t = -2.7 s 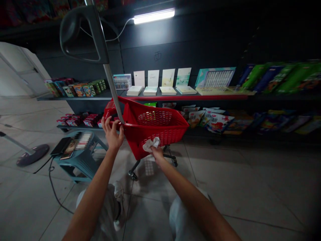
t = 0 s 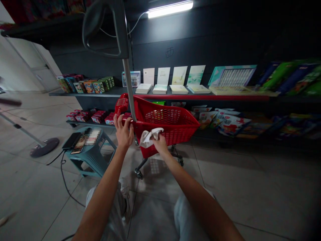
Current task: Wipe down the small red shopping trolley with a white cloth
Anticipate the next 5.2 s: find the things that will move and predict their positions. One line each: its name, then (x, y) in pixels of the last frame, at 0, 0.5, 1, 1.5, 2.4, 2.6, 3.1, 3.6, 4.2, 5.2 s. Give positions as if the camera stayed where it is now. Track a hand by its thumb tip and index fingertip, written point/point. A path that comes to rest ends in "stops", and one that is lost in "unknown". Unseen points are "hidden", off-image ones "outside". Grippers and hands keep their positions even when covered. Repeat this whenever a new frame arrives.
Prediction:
small red shopping trolley: (156, 127) (155, 128) (153, 128) (152, 129) (153, 126) (152, 127) (155, 128) (151, 127) (148, 129) (150, 131)
white cloth: (149, 137) (143, 128) (155, 127) (140, 128) (130, 124) (152, 124) (183, 127) (178, 132) (176, 140) (204, 130)
left hand: (131, 124)/(132, 120) (130, 127)/(131, 120) (131, 129)/(130, 121) (129, 130)/(130, 121) (129, 128)/(127, 118) (126, 127)/(128, 120) (130, 126)/(125, 119) (133, 127)/(117, 117) (169, 142)/(165, 140) (170, 144)/(163, 144)
right hand: (151, 137)/(151, 135) (157, 136)/(146, 125) (163, 134)/(155, 123) (150, 135)/(142, 123) (138, 128)/(132, 123) (156, 129)/(150, 123) (191, 134)/(186, 126) (187, 140)/(180, 131) (186, 146)/(177, 137) (209, 137)/(208, 128)

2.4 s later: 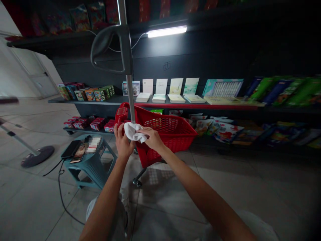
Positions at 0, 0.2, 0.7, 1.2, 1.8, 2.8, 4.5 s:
white cloth: (134, 132) (154, 132) (183, 135) (179, 140) (177, 148) (204, 137) (184, 164)
left hand: (133, 136)/(131, 127) (130, 135)/(132, 128) (133, 134)/(129, 128) (136, 135)/(121, 125) (171, 150)/(167, 148) (173, 152)/(166, 151) (171, 148)/(166, 150)
right hand: (142, 136)/(136, 132) (158, 137)/(152, 131) (191, 141)/(186, 133) (188, 148)/(181, 139) (187, 154)/(178, 144) (208, 144)/(207, 135) (181, 164)/(180, 159)

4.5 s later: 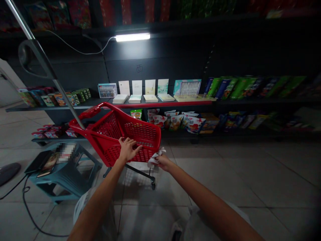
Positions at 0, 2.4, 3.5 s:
white cloth: (156, 158) (164, 137) hidden
left hand: (141, 145)/(138, 148) (143, 146)/(140, 149) (138, 154)/(133, 152)
right hand: (153, 159)/(153, 154) (164, 142)/(161, 135) (153, 158)/(153, 159)

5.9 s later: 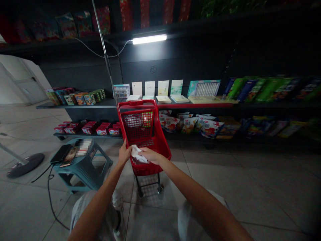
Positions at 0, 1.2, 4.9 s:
small red shopping trolley: (144, 141) (147, 145) (145, 156)
white cloth: (138, 154) (134, 164) (149, 135)
right hand: (138, 154)/(135, 154) (137, 168)/(137, 171) (149, 136)/(151, 132)

